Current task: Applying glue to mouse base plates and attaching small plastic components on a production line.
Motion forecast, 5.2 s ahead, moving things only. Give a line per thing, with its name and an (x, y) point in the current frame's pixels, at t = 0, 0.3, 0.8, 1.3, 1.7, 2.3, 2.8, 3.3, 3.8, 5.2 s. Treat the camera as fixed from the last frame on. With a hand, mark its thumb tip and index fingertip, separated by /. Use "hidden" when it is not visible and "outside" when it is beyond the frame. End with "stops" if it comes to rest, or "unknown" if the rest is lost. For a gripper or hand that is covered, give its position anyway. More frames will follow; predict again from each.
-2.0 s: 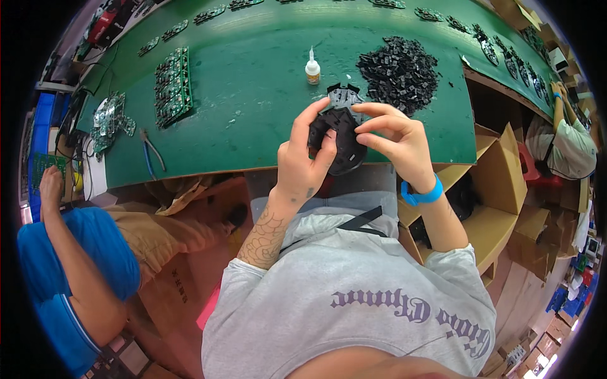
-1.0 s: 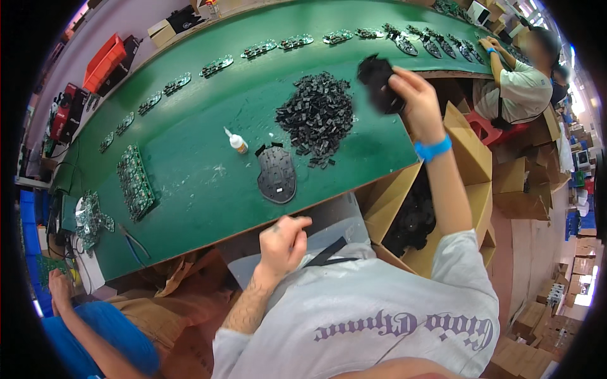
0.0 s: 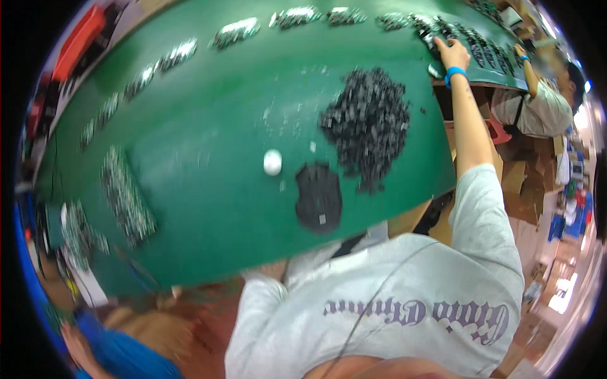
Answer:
black mouse base plate: (319, 197) (319, 197) (331, 198) (326, 221) (325, 237) (384, 196) (430, 45) stops
left hand: (313, 205)/(310, 200) (318, 238)/(314, 230) (319, 169)/(309, 144) (310, 188)/(295, 172) (310, 187)/(280, 171) (352, 174)/(325, 133) (272, 239)/(261, 221) (274, 234)/(276, 223) (273, 237)/(279, 225) (338, 262)/(343, 257)
right hand: (435, 37)/(448, 43) (442, 23)/(448, 22) (323, 95)/(325, 88) (323, 105)/(323, 99) (366, 160)/(357, 152) (370, 162)/(358, 148) (423, 40)/(426, 41) (417, 31)/(431, 36) (428, 43)/(447, 45) (386, 196)/(398, 198)

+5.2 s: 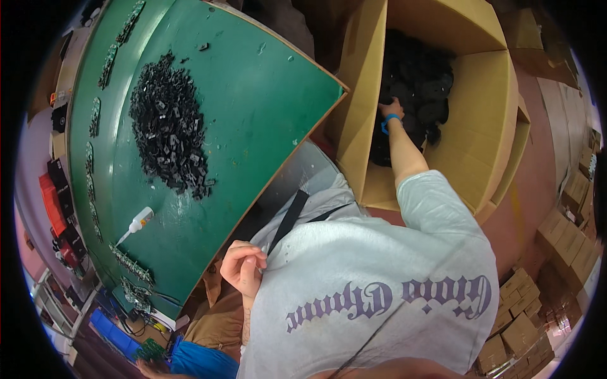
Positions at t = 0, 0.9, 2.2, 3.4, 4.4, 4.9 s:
small white glue bottle: (140, 220) (149, 210) (126, 204) stops
black mouse base plate: hidden hidden hidden (186, 221) (182, 235) (182, 235)
black mouse base plate: hidden hidden hidden (202, 215) (184, 213) (184, 213)
left hand: (249, 256)/(253, 249) (166, 206)/(128, 203) (209, 268)/(194, 230) (213, 240)/(199, 224) (243, 231)/(230, 214) (249, 226)/(223, 209)
right hand: (374, 104)/(392, 99) (280, 22)/(289, 9) (324, 198)/(311, 145) (209, 201)/(190, 180) (173, 42)/(176, 35) (180, 42)/(179, 39)

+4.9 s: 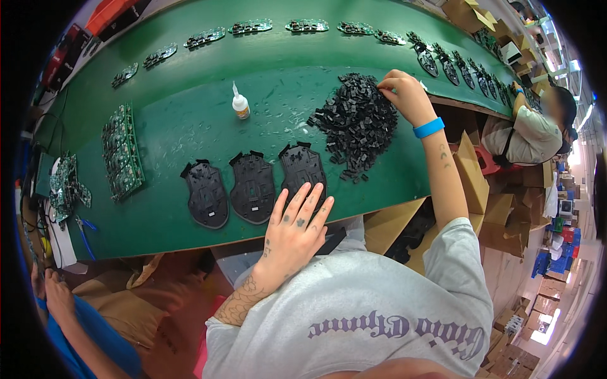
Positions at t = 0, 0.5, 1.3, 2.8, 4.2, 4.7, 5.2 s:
small black plastic piece: hidden (375, 111) (329, 182) hidden hidden hidden hidden
left hand: (320, 230)/(330, 201) (320, 228)/(329, 199) (316, 223)/(324, 204) (315, 221)/(323, 206) (281, 236)/(284, 217) (281, 236)/(286, 216) (281, 233)/(281, 208)
right hand: (383, 89)/(382, 86) (381, 116)/(377, 109) (337, 183)/(334, 176) (415, 112)/(416, 107) (291, 199)/(285, 194) (290, 198)/(287, 192) (394, 98)/(397, 92)

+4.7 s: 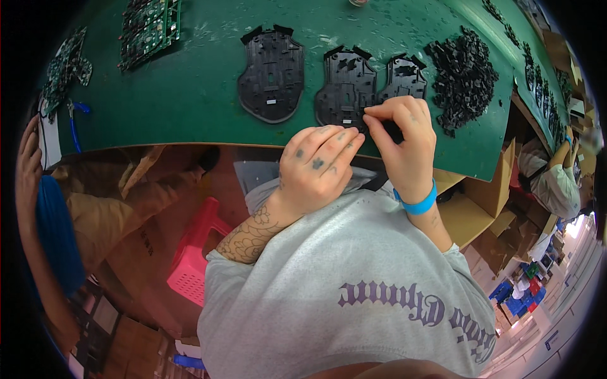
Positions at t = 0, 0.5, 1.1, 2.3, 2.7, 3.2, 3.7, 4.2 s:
left hand: (341, 157)/(360, 137) (341, 152)/(359, 125) (339, 148)/(359, 123) (284, 129)/(292, 106) (282, 129)/(291, 106) (283, 127)/(293, 105) (280, 127)/(293, 102) (282, 130)/(294, 94)
right hand: (374, 118)/(377, 110) (501, 81)/(504, 78) (501, 75)/(501, 72) (307, 90)/(308, 83) (310, 90)/(311, 83) (308, 87)/(313, 82) (303, 83)/(309, 76) outside

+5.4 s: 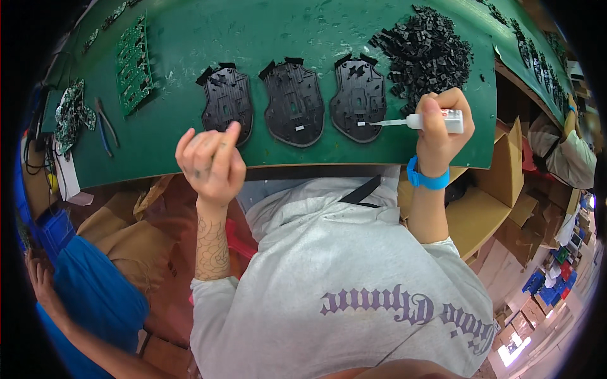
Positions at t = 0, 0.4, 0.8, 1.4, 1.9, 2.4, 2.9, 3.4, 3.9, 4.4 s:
small white glue bottle: (434, 121) (425, 121) (423, 118) (422, 119) (358, 105) (341, 100) (254, 99) (274, 68) (329, 13) (323, 13)
black mouse base plate: (226, 104) (226, 104) (226, 104) (226, 104) (226, 104) (226, 104) (226, 104) (226, 104) (237, 115) (208, 130)
left hand: (227, 146)/(229, 121) (210, 142)/(209, 119) (210, 141)/(215, 120) (211, 142)/(215, 123) (217, 142)/(221, 123) (218, 146)/(224, 129) (239, 154)/(243, 139) (232, 145)/(238, 129) (222, 96)/(210, 77) (184, 124)/(162, 114)
right hand: (423, 100)/(432, 112) (406, 99)/(424, 114) (405, 95)/(422, 110) (417, 91)/(424, 109) (331, 89)/(358, 100) (314, 80)/(344, 95) (234, 88)/(266, 92) (259, 58)/(287, 62) (325, 20)/(329, 8) (442, 19)/(441, 16)

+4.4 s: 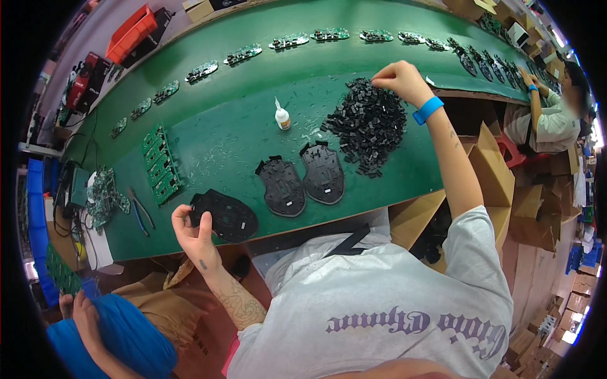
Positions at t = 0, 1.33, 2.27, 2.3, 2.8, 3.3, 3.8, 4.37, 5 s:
black mouse base plate: (225, 215) (243, 169) (448, 68) (449, 68) (450, 64) (447, 59) stops
black mouse base plate: (282, 187) (282, 187) (282, 187) (282, 187) (282, 187) (283, 191) (272, 196) (315, 167) (330, 158)
small black plastic piece: (373, 81) (283, 139) hidden hidden hidden hidden hidden hidden hidden
small black plastic piece: hidden hidden hidden hidden hidden hidden (347, 81) (324, 146) hidden
left hand: (207, 212)/(189, 205) (253, 171)/(227, 149) (281, 170)/(256, 137) (267, 170)/(249, 142) (247, 190)/(240, 171) (275, 179)/(259, 158) (258, 180)/(244, 167) (308, 150)/(295, 131) (322, 143)/(307, 123)
right hand: (375, 80)/(375, 76) (294, 142)/(285, 131) (444, 66)/(444, 61) (451, 64)/(451, 61) (454, 63)/(461, 68) (388, 56)/(382, 49) (354, 87)/(348, 82) (350, 160)/(332, 152) (349, 150)/(338, 130)

